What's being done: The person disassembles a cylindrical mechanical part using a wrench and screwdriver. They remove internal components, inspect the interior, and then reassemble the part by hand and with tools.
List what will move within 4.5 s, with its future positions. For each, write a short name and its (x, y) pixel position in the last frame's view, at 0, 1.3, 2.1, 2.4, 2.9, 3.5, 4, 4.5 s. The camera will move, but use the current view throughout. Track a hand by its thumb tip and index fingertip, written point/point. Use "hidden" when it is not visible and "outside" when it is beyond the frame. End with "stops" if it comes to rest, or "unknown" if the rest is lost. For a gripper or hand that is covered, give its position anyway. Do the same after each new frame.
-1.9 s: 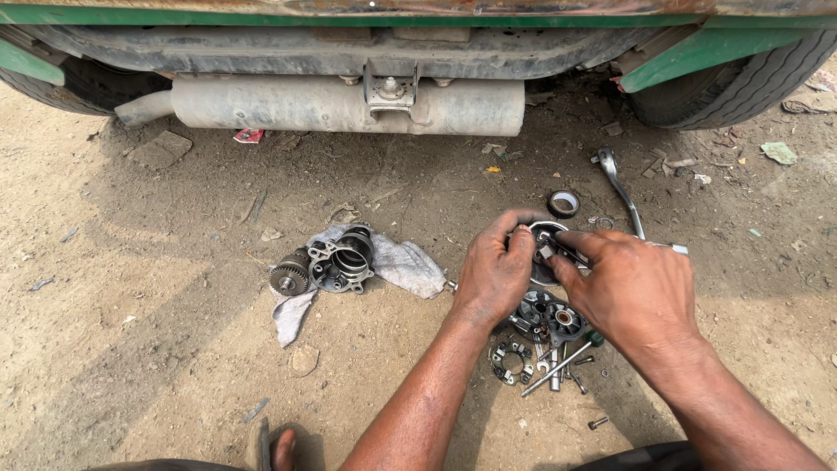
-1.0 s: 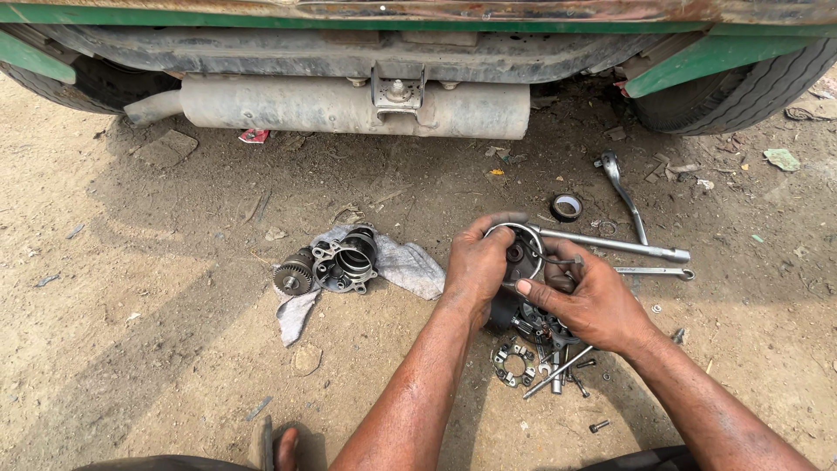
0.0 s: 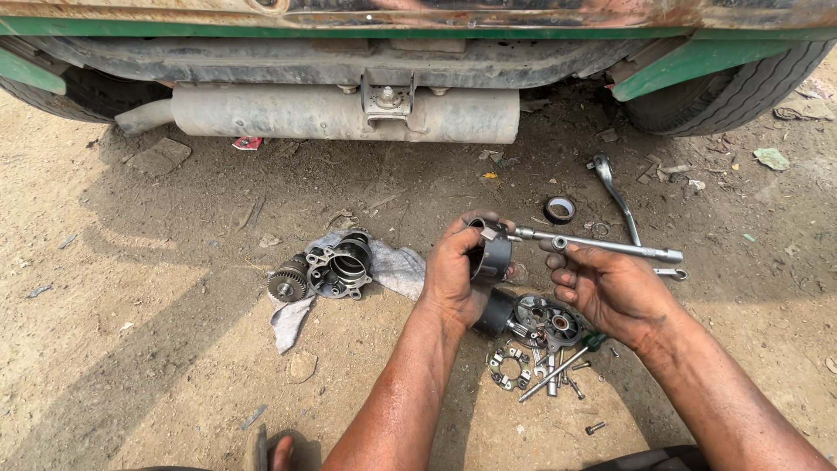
round metal motor end cap: (490, 251) (500, 264) (493, 258) (492, 261) (491, 258) (521, 273) (525, 271) (541, 277)
small silver nut: (560, 243) hidden (556, 255) (547, 249) (561, 260) (583, 240) hidden hidden
left hand: (483, 233)/(494, 215) (489, 244)/(505, 227) (479, 236)/(507, 234) (480, 241)/(504, 232) (471, 233)/(499, 222) (513, 240)/(540, 239) (512, 242)/(537, 234) (538, 251)/(563, 245)
right hand: (573, 250)/(557, 249) (533, 260)/(535, 241) (568, 255)/(551, 227) (565, 246)/(556, 214) (538, 263)/(554, 206) (571, 247)/(578, 187) (554, 255)/(553, 245) (557, 263)/(527, 264)

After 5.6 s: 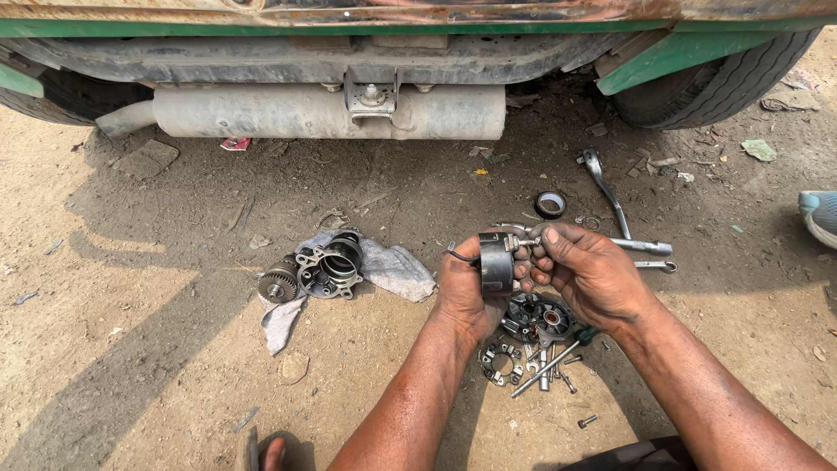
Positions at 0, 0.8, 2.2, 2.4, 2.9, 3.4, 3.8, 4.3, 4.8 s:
round metal motor end cap: (497, 263) (487, 262) (473, 265) (473, 265) (475, 265) (478, 266) (475, 264) (490, 268) (521, 241)
small silver nut: (536, 242) (512, 249) (491, 248) (492, 248) (494, 247) (500, 247) (496, 244) (512, 252) (486, 241)
left hand: (494, 236)/(518, 236) (474, 237)/(502, 240) (469, 236)/(495, 233) (470, 235)/(495, 232) (473, 237)/(495, 235) (473, 237)/(494, 230) (468, 232)/(493, 215) (484, 236)/(508, 211) (487, 258)/(505, 202)
right hand: (553, 230)/(535, 241) (521, 258)/(523, 254) (493, 272)/(507, 277) (492, 274)/(508, 292) (497, 273)/(505, 285) (519, 226)/(508, 250) (507, 237)/(504, 256) (518, 221)/(505, 257) (551, 225)/(540, 248)

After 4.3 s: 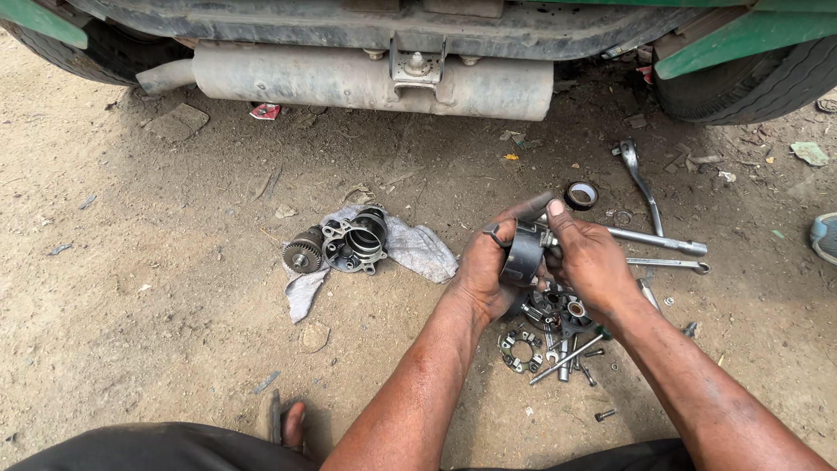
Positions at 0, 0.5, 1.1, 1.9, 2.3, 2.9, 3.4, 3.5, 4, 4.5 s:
round metal motor end cap: (523, 254) (558, 228) (468, 212) (489, 231) (498, 214) (509, 232) (514, 250) (516, 246) (503, 223) (498, 215)
silver combination wrench: (650, 262) (650, 262) (628, 260) (607, 223) (577, 244) (630, 232) (604, 247) (605, 251) (570, 273) (625, 238)
small silver nut: (548, 239) (522, 225) (491, 208) (514, 237) (522, 206) (534, 242) (534, 268) (539, 263) (529, 222) (526, 221)
left hand: (521, 221)/(548, 196) (526, 242)/(547, 187) (444, 167)/(481, 188) (482, 182)/(504, 212) (472, 169)/(499, 180) (514, 181)/(526, 211) (532, 199)/(536, 235) (526, 191)/(541, 225) (477, 176)/(506, 183) (484, 164)/(515, 185)
right hand: (558, 207)/(539, 244) (590, 215)/(576, 238) (631, 269)/(631, 261) (561, 238)/(563, 229) (554, 226)/(538, 246) (594, 238)/(599, 240) (574, 270)/(577, 260) (575, 268)/(575, 268) (559, 238)/(551, 273) (599, 236)/(593, 252)

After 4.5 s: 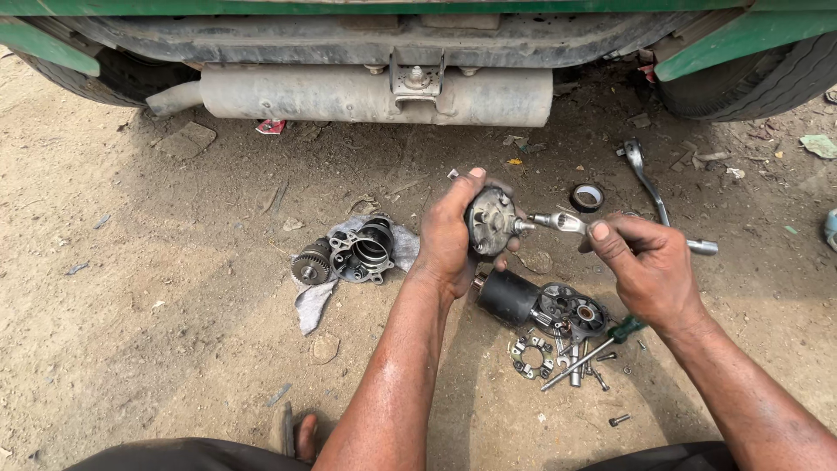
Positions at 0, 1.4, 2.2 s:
round metal motor end cap: (490, 221) (514, 223) (462, 336)
silver combination wrench: (615, 238) (609, 244) (675, 324)
small silver nut: (518, 225) (541, 234) hidden
left hand: (474, 172)/(506, 190) (487, 176)/(522, 190) (474, 344)/(450, 310)
right hand: (591, 237)/(588, 252) (568, 248)/(558, 223) (609, 273)/(625, 262)

